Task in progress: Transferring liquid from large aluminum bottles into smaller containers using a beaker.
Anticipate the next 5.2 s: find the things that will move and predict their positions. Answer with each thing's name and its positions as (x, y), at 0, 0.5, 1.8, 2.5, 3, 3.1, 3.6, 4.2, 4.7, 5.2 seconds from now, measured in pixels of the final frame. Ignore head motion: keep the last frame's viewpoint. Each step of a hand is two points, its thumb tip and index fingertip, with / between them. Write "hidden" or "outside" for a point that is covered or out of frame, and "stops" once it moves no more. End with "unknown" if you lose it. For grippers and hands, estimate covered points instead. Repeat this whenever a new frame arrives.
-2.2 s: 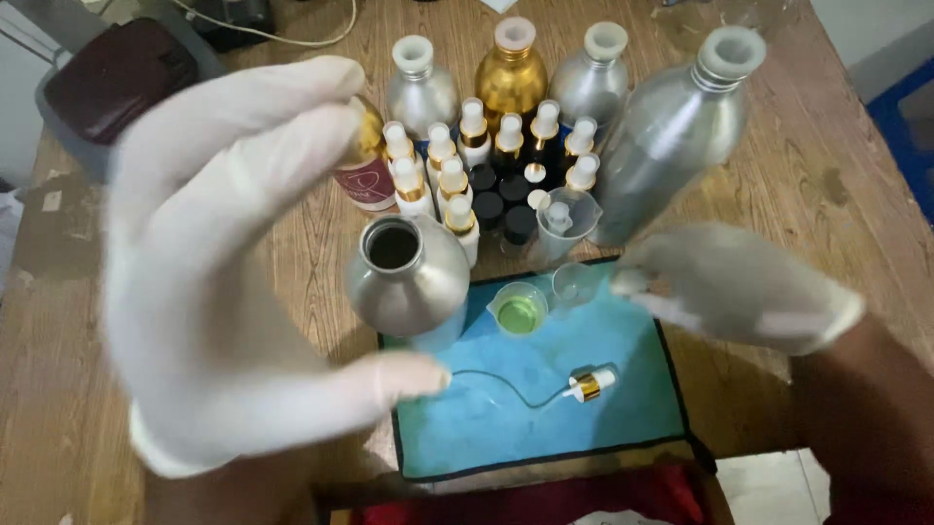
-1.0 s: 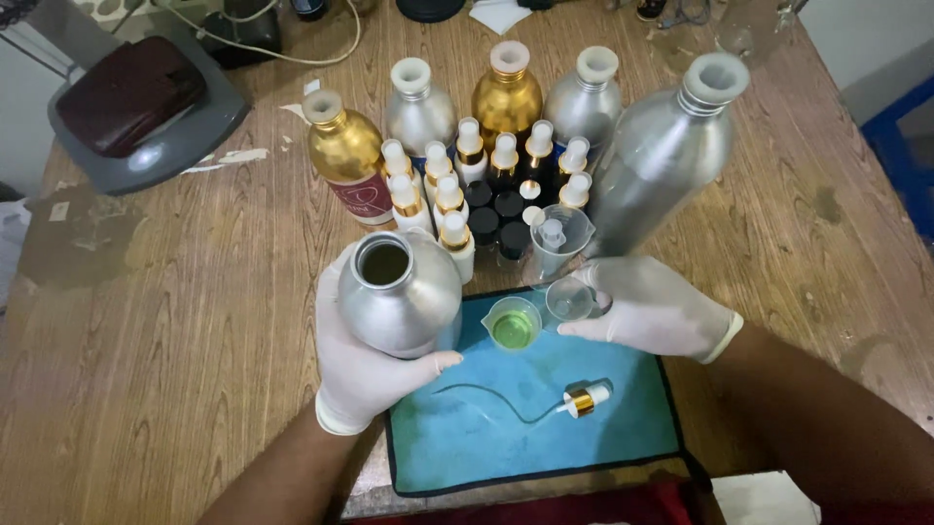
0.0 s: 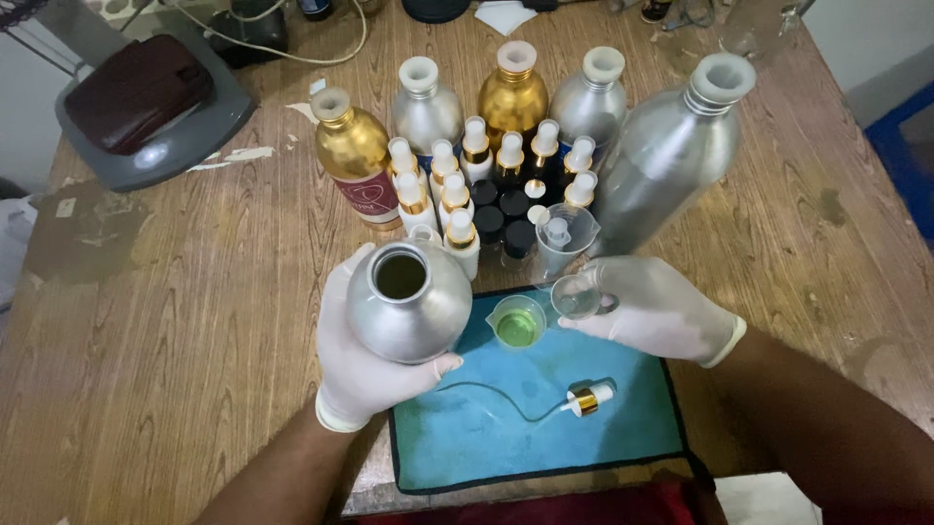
medium silver aluminum bottle: (409, 303) (418, 318) (481, 321) (488, 319) (491, 317) (488, 318) (488, 314) (486, 312) (473, 313) (421, 333)
small clear measuring cylinder: (581, 299) (588, 299) (595, 309) (596, 309) (598, 308) (596, 309) (596, 305) (594, 306) (588, 304) (571, 303)
left hand: (457, 365)/(384, 250) (453, 381)/(385, 249) (469, 380)/(485, 254) (467, 374)/(500, 248) (472, 377)/(498, 250) (464, 376)/(498, 252) (468, 371)/(498, 245) (463, 368)/(495, 249) (465, 382)/(459, 249) (460, 409)/(409, 266)
right hand: (568, 326)/(561, 293) (573, 324)/(567, 297) (572, 336)/(574, 307) (573, 334)/(576, 304) (576, 334)/(574, 308) (573, 335)/(572, 309) (574, 332)/(578, 305) (571, 330)/(580, 306) (573, 321)/(585, 304) (574, 318)/(571, 284)

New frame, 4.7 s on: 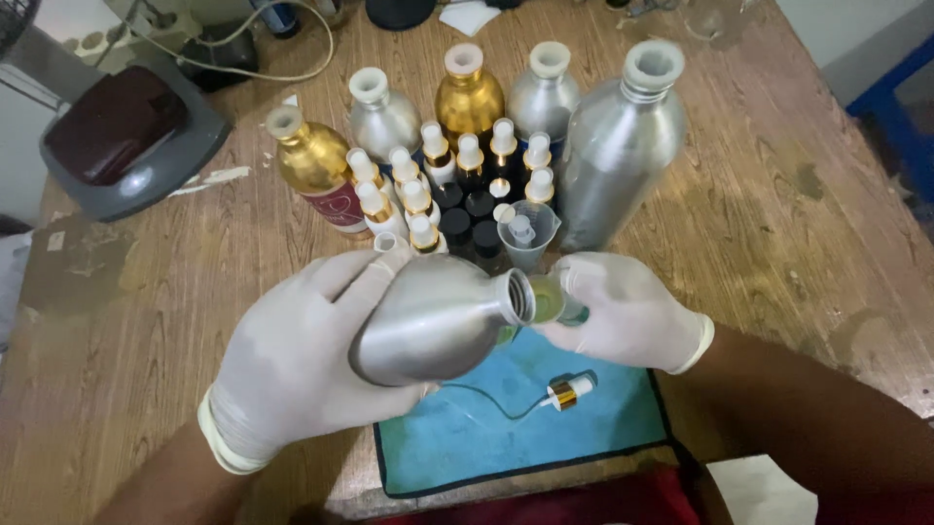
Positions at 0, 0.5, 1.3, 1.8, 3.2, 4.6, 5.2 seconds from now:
medium silver aluminum bottle: (423, 321) (374, 344) (382, 321) (381, 318) (378, 321) (367, 345) (365, 346)
small clear measuring cylinder: (553, 302) (536, 303) (518, 304) (538, 296) (539, 302) hidden hidden
left hand: (422, 389)/(403, 259) (421, 416)/(355, 279) (418, 396)/(357, 271) (417, 393)/(360, 268) (410, 392)/(364, 266) (410, 401)/(397, 275) (407, 403)/(385, 277)
right hand: (536, 321)/(547, 302) (538, 318)/(531, 284) (530, 316)/(511, 285) (524, 320)/(521, 289) (572, 325)/(579, 313) (328, 345)/(321, 313) (350, 319)/(278, 285)

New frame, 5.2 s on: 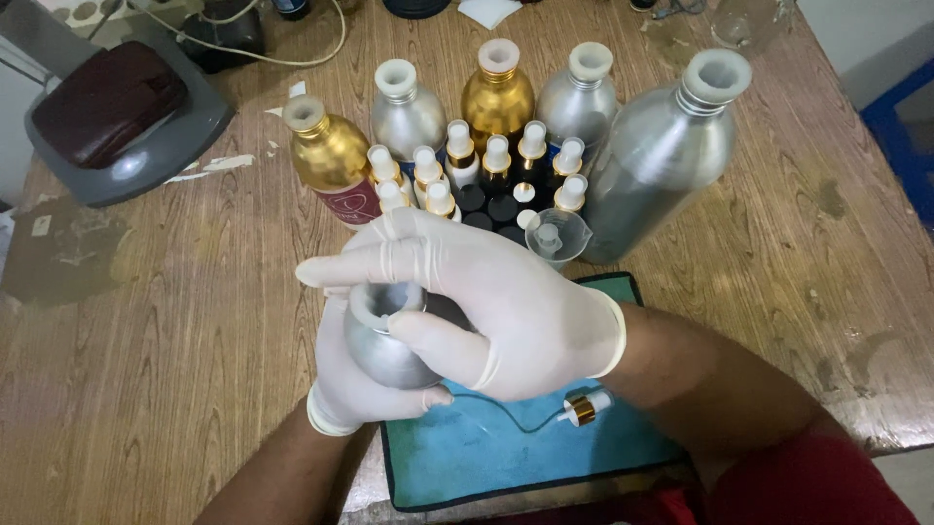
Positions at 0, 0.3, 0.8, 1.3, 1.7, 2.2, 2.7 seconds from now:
left hand: (439, 407)/(419, 276) (433, 403)/(415, 282) (428, 403)/(410, 265) (444, 408)/(396, 247) (442, 405)/(413, 276) (428, 387)/(399, 284) (427, 403)/(398, 250)
right hand: (400, 322)/(330, 284) (396, 325)/(340, 275) (393, 359)/(344, 254) (384, 355)/(331, 269) (382, 354)/(326, 269) (382, 360)/(327, 278) (379, 358)/(331, 256)

